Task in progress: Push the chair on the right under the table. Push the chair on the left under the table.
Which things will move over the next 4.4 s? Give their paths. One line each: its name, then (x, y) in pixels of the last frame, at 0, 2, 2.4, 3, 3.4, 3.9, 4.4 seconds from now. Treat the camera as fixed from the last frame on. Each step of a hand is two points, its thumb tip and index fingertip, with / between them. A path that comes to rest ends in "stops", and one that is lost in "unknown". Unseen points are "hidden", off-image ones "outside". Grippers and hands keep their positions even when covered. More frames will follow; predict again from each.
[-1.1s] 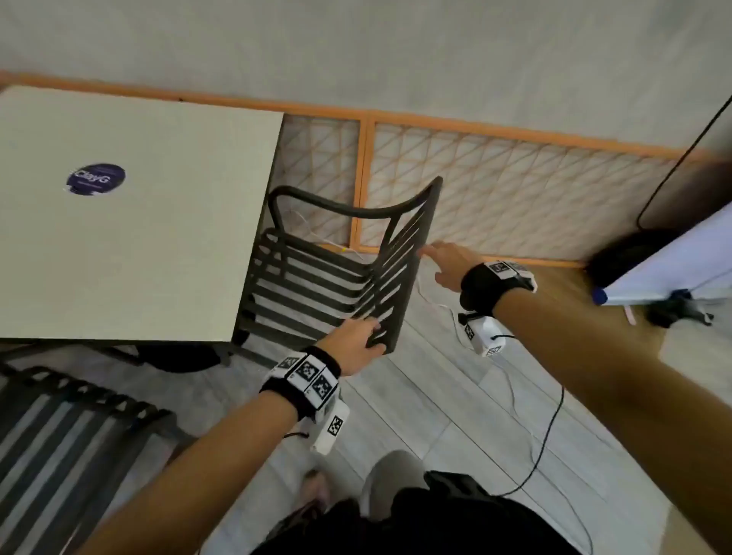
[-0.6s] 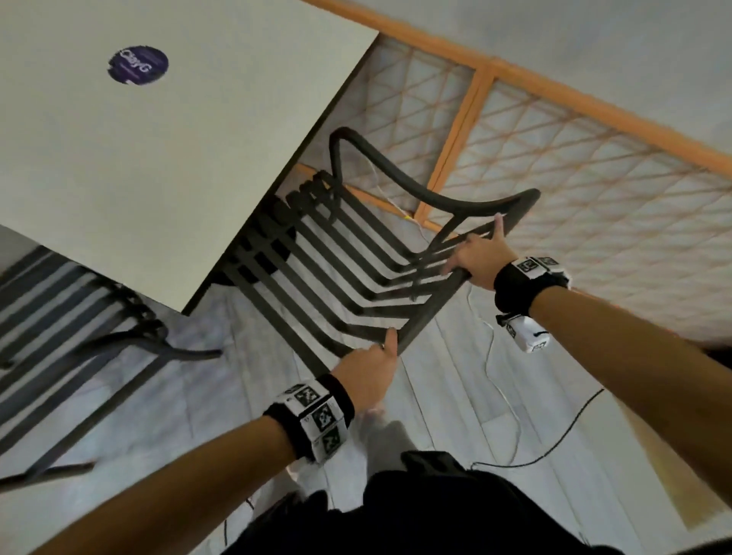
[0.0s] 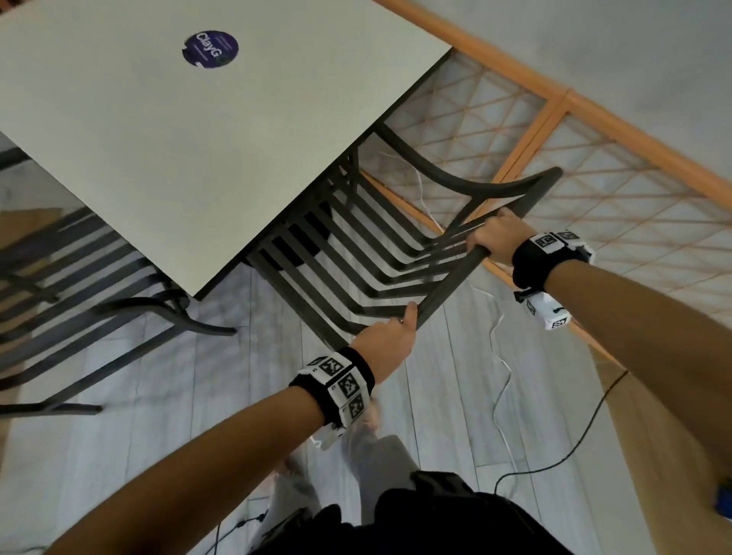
dark slatted armchair: (389, 246) hidden hidden (413, 242) stops
dark slatted armchair: (86, 303) (86, 303) (26, 301) outside outside outside outside

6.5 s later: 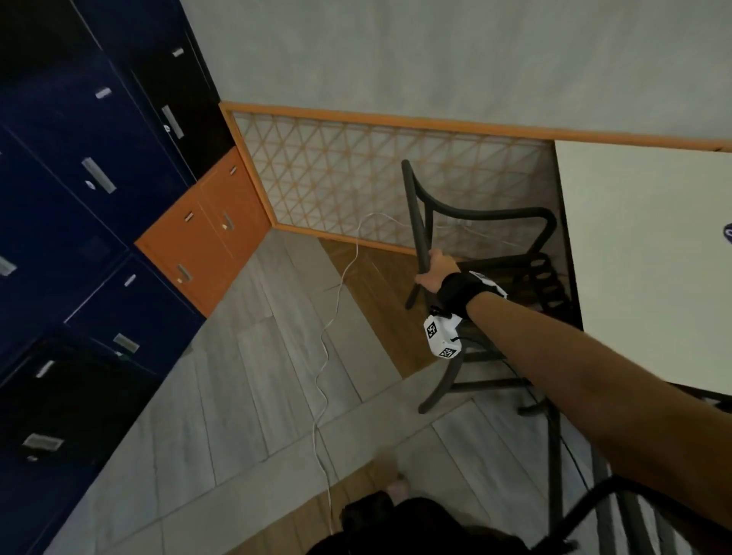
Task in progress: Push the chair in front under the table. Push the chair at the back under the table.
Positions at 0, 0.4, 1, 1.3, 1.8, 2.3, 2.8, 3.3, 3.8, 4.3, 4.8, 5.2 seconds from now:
dark slatted armchair: hidden hidden (459, 242) (459, 235) (472, 232) (497, 227) (495, 238) (489, 248) stops

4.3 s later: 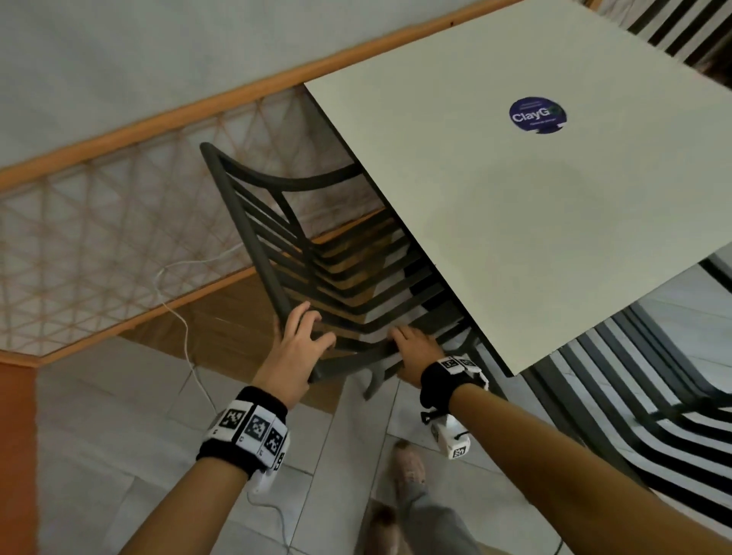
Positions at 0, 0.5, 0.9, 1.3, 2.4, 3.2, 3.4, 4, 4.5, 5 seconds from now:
dark slatted armchair: (681, 29) (681, 29) (681, 29) (681, 29) (681, 29) (681, 29) (681, 29) (681, 29) (712, 90) (677, 104)
dark slatted armchair: (640, 395) (640, 395) (640, 395) outside outside outside stops
left hand: (306, 372)/(328, 349) (465, 506)/(493, 469) (660, 493)/(642, 448) (707, 472)/(635, 446) (656, 471)/(611, 435) outside outside outside outside outside
right hand: (399, 371)/(389, 337) (557, 454)/(557, 406) outside outside outside outside outside outside outside outside

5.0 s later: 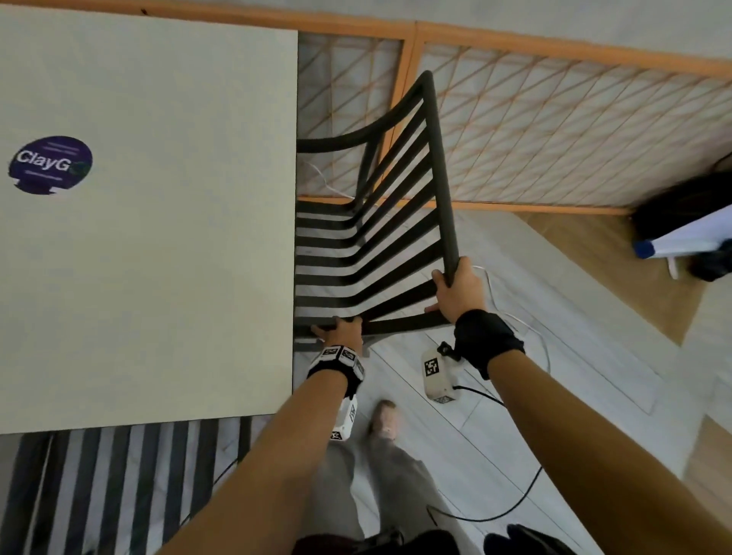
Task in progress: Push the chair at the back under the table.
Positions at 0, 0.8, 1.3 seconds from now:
dark slatted armchair: (372, 235) (385, 233) (386, 244)
left hand: (360, 339)/(358, 326) (374, 338)/(372, 330) (387, 340)/(364, 323)
right hand: (435, 271)/(443, 267) (467, 269)/(475, 266) (468, 283)/(477, 275)

